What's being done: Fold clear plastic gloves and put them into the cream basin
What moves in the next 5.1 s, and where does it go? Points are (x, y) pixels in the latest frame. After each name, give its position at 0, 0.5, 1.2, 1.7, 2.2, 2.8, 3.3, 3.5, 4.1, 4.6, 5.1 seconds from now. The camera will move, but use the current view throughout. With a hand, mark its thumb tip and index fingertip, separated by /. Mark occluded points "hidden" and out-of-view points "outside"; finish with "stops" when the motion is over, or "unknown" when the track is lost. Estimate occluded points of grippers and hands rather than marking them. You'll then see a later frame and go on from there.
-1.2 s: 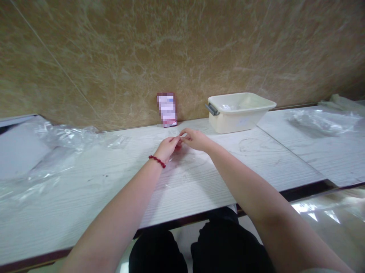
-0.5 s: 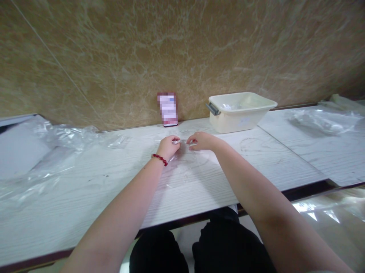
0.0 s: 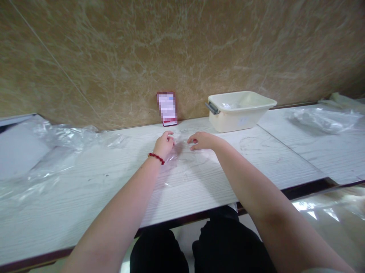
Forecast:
left hand: (171, 139)/(174, 135) (180, 143)/(179, 136) (180, 141)/(177, 134) (177, 138)/(178, 135) (177, 138)/(179, 141) (172, 141)/(172, 135) (171, 141)/(170, 136) (169, 140)/(170, 136) (179, 150)/(180, 145) (182, 153)/(180, 146) (189, 157)/(185, 148)
right hand: (192, 150)/(188, 143) (192, 150)/(188, 144) (192, 150)/(187, 144) (192, 150)/(187, 144) (192, 150)/(187, 144) (191, 147)/(187, 141) (191, 150)/(187, 143) (191, 150)/(187, 143) (192, 151)/(188, 143) (193, 150)/(189, 143) (196, 139)/(187, 138)

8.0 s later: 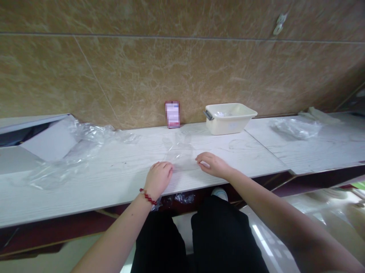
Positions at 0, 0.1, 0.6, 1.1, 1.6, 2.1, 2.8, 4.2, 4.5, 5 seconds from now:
clear plastic glove: (180, 162) (181, 161) (180, 172) (181, 183) (180, 163) (181, 160) (181, 157) (183, 156) stops
left hand: (173, 171)/(175, 168) (171, 170)/(174, 170) (172, 188)/(177, 182) (168, 185)/(176, 175) (168, 162)/(170, 160) (169, 155)/(170, 156) (169, 152)/(169, 155) (169, 154)/(168, 150) (165, 149)/(162, 146) (167, 147)/(165, 145)
right hand: (201, 166)/(197, 164) (200, 172)/(195, 162) (195, 170)/(186, 164) (198, 179)/(188, 171) (194, 160)/(191, 157) (192, 152)/(193, 156) (193, 150)/(195, 151) (199, 150)/(196, 147) (200, 149)/(198, 144) (198, 148)/(197, 143)

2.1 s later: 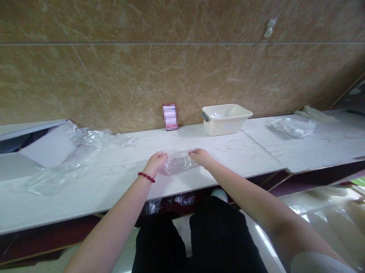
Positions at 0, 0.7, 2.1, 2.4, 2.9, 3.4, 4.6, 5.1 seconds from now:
clear plastic glove: (178, 162) (178, 159) (180, 157) (180, 158) (180, 157) (184, 156) stops
left hand: (167, 157)/(168, 158) (167, 155)/(167, 157) (167, 156)/(166, 153) (162, 151)/(160, 148) (165, 149)/(163, 147) (183, 162)/(183, 155) (184, 164)/(190, 156) (184, 164)/(190, 156)
right hand: (189, 153)/(190, 157) (191, 151)/(192, 152) (196, 151)/(193, 148) (197, 150)/(195, 146) (196, 149)/(194, 144) (197, 152)/(194, 146) (198, 151)/(195, 145) (203, 147)/(202, 140)

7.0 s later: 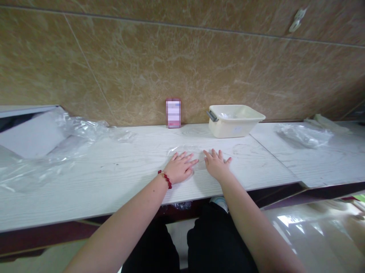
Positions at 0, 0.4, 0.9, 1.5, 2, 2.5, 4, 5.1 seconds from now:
clear plastic glove: (190, 157) (178, 154) (177, 157) (178, 159) (178, 158) (180, 156) (197, 157) (180, 149)
left hand: (192, 169)/(198, 161) (192, 169)/(196, 165) (160, 152)/(161, 148) (167, 153)/(170, 150) (172, 157)/(174, 151) (184, 161)/(184, 152) (200, 172)/(194, 154) (171, 140)/(176, 137)
right hand: (207, 158)/(205, 151) (187, 151)/(185, 148) (186, 154)/(186, 147) (184, 157)/(184, 148) (181, 162)/(180, 151) (183, 161)/(182, 150) (210, 164)/(208, 166) (187, 141)/(184, 142)

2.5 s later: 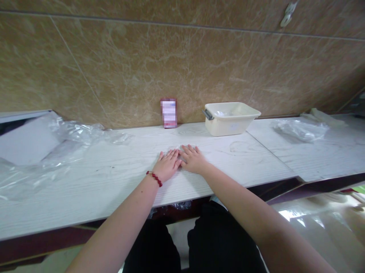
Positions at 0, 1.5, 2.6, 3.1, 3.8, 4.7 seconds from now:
clear plastic glove: (177, 155) (193, 156) (176, 149) (178, 146) (178, 147) (178, 144)
left hand: (181, 161)/(180, 152) (197, 171)/(191, 153) (167, 141)/(172, 137) (167, 144)/(169, 135) (163, 141)/(166, 138) (169, 145)/(170, 138)
right hand: (180, 161)/(179, 150) (206, 163)/(205, 164) (183, 140)/(180, 142) (187, 138)/(183, 135) (189, 139)/(188, 138) (186, 139)/(189, 139)

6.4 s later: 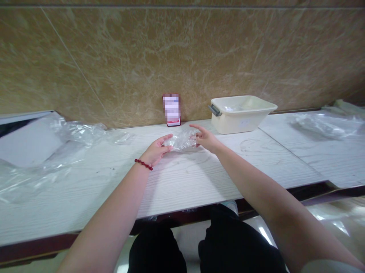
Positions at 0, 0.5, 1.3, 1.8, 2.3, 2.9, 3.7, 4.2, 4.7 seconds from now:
clear plastic glove: (182, 140) (179, 141) (183, 149) (176, 151) (180, 150) (182, 141) stops
left hand: (173, 148)/(174, 135) (172, 147)/(171, 132) (178, 153)/(176, 140) (179, 155)/(180, 143) (178, 153)/(176, 141) (178, 148)/(184, 135) (176, 141)/(175, 131) (178, 144)/(176, 131) (175, 141)/(173, 129)
right hand: (192, 139)/(190, 127) (192, 139)/(187, 134) (190, 134)/(185, 131) (178, 152)/(177, 143) (186, 147)/(188, 140) (186, 134)/(183, 138) (186, 142)/(181, 136) (184, 140)/(182, 139) (188, 137)/(190, 138)

